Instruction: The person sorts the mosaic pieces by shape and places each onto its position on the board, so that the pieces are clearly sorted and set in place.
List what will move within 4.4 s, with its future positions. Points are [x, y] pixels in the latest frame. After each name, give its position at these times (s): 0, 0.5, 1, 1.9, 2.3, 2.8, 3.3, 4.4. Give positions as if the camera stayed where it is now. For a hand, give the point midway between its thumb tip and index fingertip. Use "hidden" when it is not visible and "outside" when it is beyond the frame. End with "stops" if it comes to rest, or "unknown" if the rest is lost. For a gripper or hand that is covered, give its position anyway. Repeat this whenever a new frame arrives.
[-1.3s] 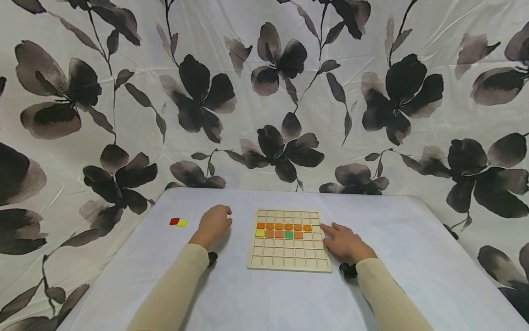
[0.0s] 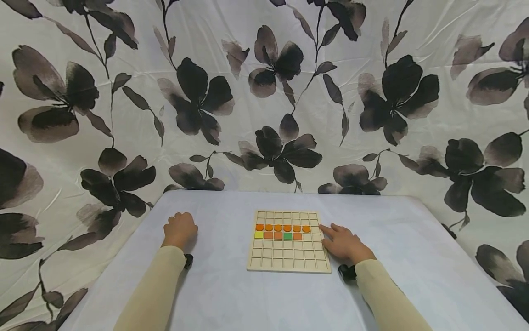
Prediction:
yellow square tile: hidden hidden hidden hidden hidden [214, 217] [230, 219] [263, 227]
left hand: [185, 226] [183, 227] [182, 225] [178, 226] [189, 224] [208, 218] [224, 220] [258, 227]

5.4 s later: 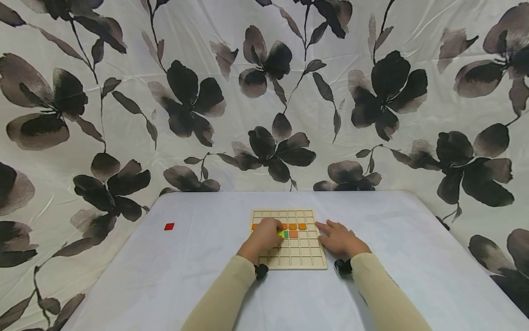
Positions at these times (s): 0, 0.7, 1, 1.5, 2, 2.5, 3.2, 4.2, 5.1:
yellow square tile: [281, 234] [296, 233] [301, 234] [307, 233] [307, 235] [303, 234] stops
left hand: [274, 233] [289, 233] [293, 232] [297, 232] [296, 233] [295, 232] [284, 226] [240, 221] [199, 226]

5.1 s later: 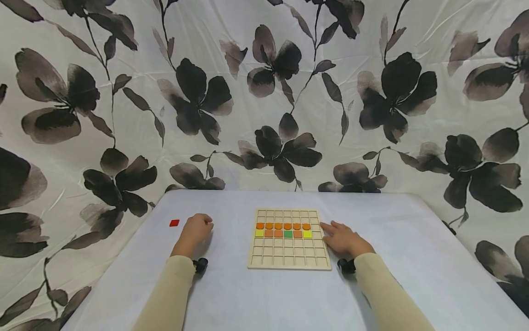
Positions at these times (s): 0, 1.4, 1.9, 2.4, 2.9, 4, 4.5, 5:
red square tile: [174, 222] [174, 222] hidden hidden hidden [218, 219] [236, 220] [252, 220]
left hand: [205, 223] [166, 223] [167, 223] [167, 222] [174, 223] [214, 221] [232, 222] [247, 221]

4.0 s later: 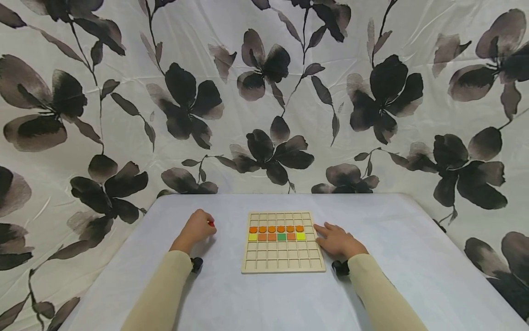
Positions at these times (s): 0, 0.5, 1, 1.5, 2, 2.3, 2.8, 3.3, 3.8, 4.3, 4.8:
red square tile: [211, 223] [228, 224] [245, 223] [259, 226] [272, 228] [280, 229] [289, 230] [297, 231] [304, 232] [311, 233] [312, 233]
left hand: [207, 226] [225, 226] [241, 225] [255, 227] [267, 229] [273, 231] [283, 232] [291, 233] [297, 233] [302, 234] [303, 234]

